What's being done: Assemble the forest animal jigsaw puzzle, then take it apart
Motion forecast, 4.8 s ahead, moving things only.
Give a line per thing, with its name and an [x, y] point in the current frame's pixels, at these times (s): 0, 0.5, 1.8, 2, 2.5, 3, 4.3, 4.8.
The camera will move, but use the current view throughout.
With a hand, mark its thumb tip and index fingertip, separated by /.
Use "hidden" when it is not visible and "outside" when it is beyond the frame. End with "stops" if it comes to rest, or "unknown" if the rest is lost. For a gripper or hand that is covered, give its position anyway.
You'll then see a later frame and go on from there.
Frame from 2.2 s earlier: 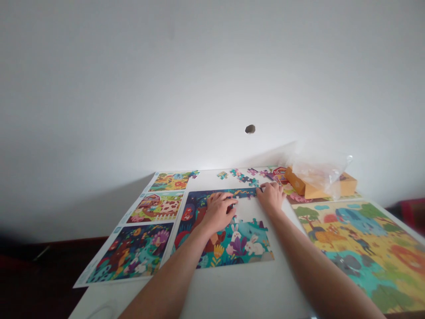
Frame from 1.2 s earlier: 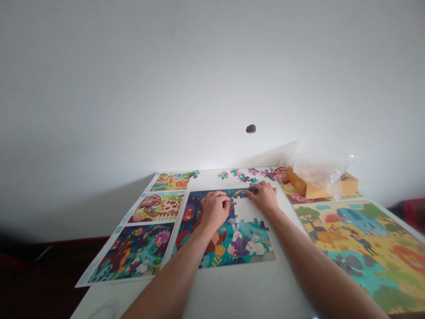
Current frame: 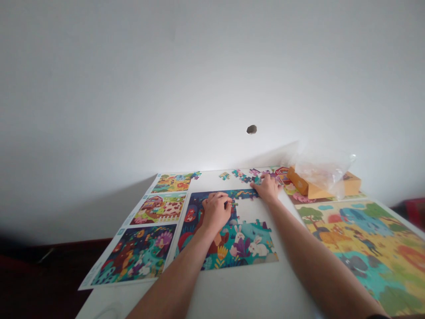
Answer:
teal and navy puzzle piece: [256, 181] [237, 191] [243, 191] [246, 190] [241, 200] [250, 184] [242, 205] [242, 212]
left hand: [228, 203]/[232, 203] [236, 200]/[233, 185] [234, 199]/[235, 186] [227, 199]/[232, 186] [233, 208]/[236, 199] [233, 207]/[236, 197] [227, 200]/[238, 198] [231, 205]/[240, 201]
right hand: [255, 183]/[262, 178] [243, 188]/[245, 188] [249, 185]/[245, 184] [252, 186]/[247, 185] [245, 197]/[244, 198] [257, 183]/[255, 183] [246, 201]/[245, 202] [247, 208]/[246, 211]

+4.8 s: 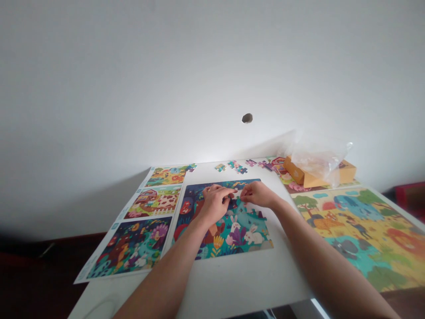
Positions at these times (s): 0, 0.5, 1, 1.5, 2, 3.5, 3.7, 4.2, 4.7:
left hand: [227, 197]/[236, 192] [231, 199]/[234, 202] [236, 205]/[234, 202] [238, 211]/[234, 202] [239, 214]/[234, 202] [235, 209]/[234, 203] [234, 208]/[234, 203] [228, 203]/[234, 204] [218, 201]/[226, 185]
right hand: [243, 199]/[242, 201] [243, 200]/[242, 201] [243, 200]/[242, 201] [242, 203]/[243, 202] [247, 197]/[238, 198] [252, 186]/[246, 184] [250, 183]/[247, 180] [245, 180]/[244, 177] [218, 175]/[222, 166]

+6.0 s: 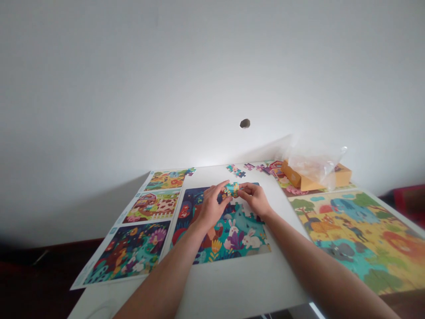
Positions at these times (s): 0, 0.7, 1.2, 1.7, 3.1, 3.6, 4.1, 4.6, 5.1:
yellow and teal corner puzzle piece: [232, 189] [232, 189] [232, 188] [233, 188] [237, 188] [241, 181] [267, 217] [276, 239] [275, 239]
left hand: [230, 197]/[229, 182] [228, 195]/[228, 181] [227, 194]/[227, 181] [228, 194]/[227, 181] [230, 195]/[228, 181] [242, 228]/[240, 205] [244, 229]/[247, 213] [256, 245]/[264, 246] [262, 257]/[271, 253]
right hand: [237, 192]/[237, 190] [237, 191]/[238, 190] [238, 195]/[236, 179] [239, 196]/[236, 180] [239, 196]/[237, 181] [245, 190]/[247, 176] [274, 225]/[269, 207] [287, 250]/[277, 229] [286, 250]/[276, 229]

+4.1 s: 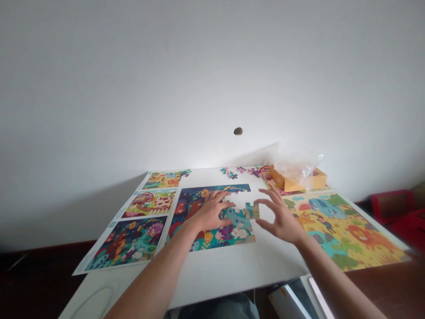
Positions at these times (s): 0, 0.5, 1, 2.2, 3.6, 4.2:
yellow and teal corner puzzle piece: [252, 211] [260, 231] stops
left hand: [233, 223]/[236, 209] [243, 236]/[250, 237] [248, 246]/[255, 242] [244, 241]/[254, 235] [244, 237]/[254, 237] [244, 237]/[253, 236]
right hand: [258, 218]/[255, 203] [269, 240]/[262, 223] [268, 241]/[261, 223] [270, 239]/[262, 220] [281, 244]/[263, 234] [282, 243]/[262, 233]

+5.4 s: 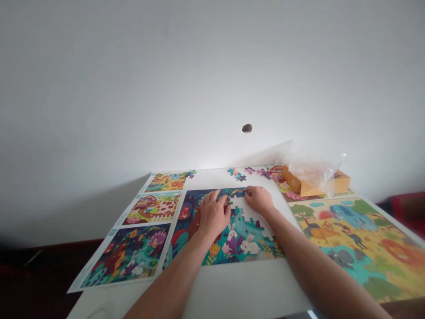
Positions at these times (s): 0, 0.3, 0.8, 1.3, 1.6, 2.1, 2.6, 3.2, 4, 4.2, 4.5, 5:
blue and green puzzle piece: [191, 175] [191, 175] [191, 175] [191, 175] [191, 175] [191, 175] [191, 175] [191, 175] [192, 174] [196, 174] [199, 174] [200, 175]
turquoise and pink puzzle piece: [232, 172] [232, 172] [232, 172] [232, 172] [216, 174] [211, 178] stops
teal and purple puzzle piece: [240, 177] [240, 177] [240, 177] [240, 177] [237, 180] [231, 184] stops
pink and white puzzle piece: [250, 170] [250, 170] [250, 170] [250, 170] [227, 174] [221, 177] stops
purple flower puzzle piece: [262, 172] [262, 172] [261, 172] [260, 172] [238, 173] [231, 175] stops
dark purple puzzle piece: [268, 175] [268, 175] hidden hidden hidden [240, 178] stops
left hand: [227, 206]/[228, 198] [229, 207]/[227, 197] [229, 207]/[227, 197] [229, 207]/[227, 197] [230, 207]/[227, 196] [230, 207]/[227, 196] [222, 193]/[221, 191] [211, 183]/[208, 177] [210, 180]/[200, 177] [210, 180]/[201, 179] [209, 180]/[203, 180] [201, 182]/[201, 180]
right hand: [249, 194]/[245, 192] [245, 189]/[244, 187] [252, 183]/[257, 176] [254, 176]/[261, 170] [229, 181]/[231, 175] [242, 184]/[238, 178] [243, 185]/[238, 179] [254, 182]/[247, 179] stops

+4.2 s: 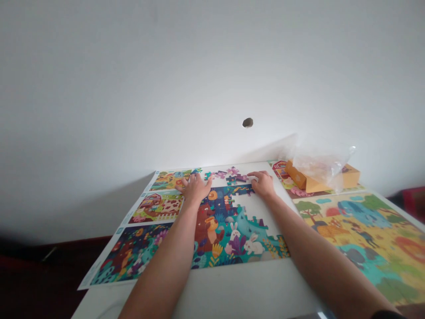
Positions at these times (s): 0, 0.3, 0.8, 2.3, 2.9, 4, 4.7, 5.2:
blue and green puzzle piece: [197, 172] [200, 172] [200, 173] [201, 178] [235, 182] [249, 181] [238, 190] [240, 190]
left hand: [210, 177]/[202, 177] [210, 178]/[204, 178] [202, 180]/[202, 178] [201, 181]/[197, 179] [232, 183]/[233, 173] [250, 215]/[236, 191] [238, 197]/[234, 180] [238, 198]/[235, 179]
right hand: [255, 180]/[248, 175] [256, 181]/[248, 175] [256, 180]/[249, 175] [256, 181]/[250, 175] [242, 185]/[239, 182] [251, 183]/[255, 190] [242, 188]/[249, 195] [245, 184]/[252, 194]

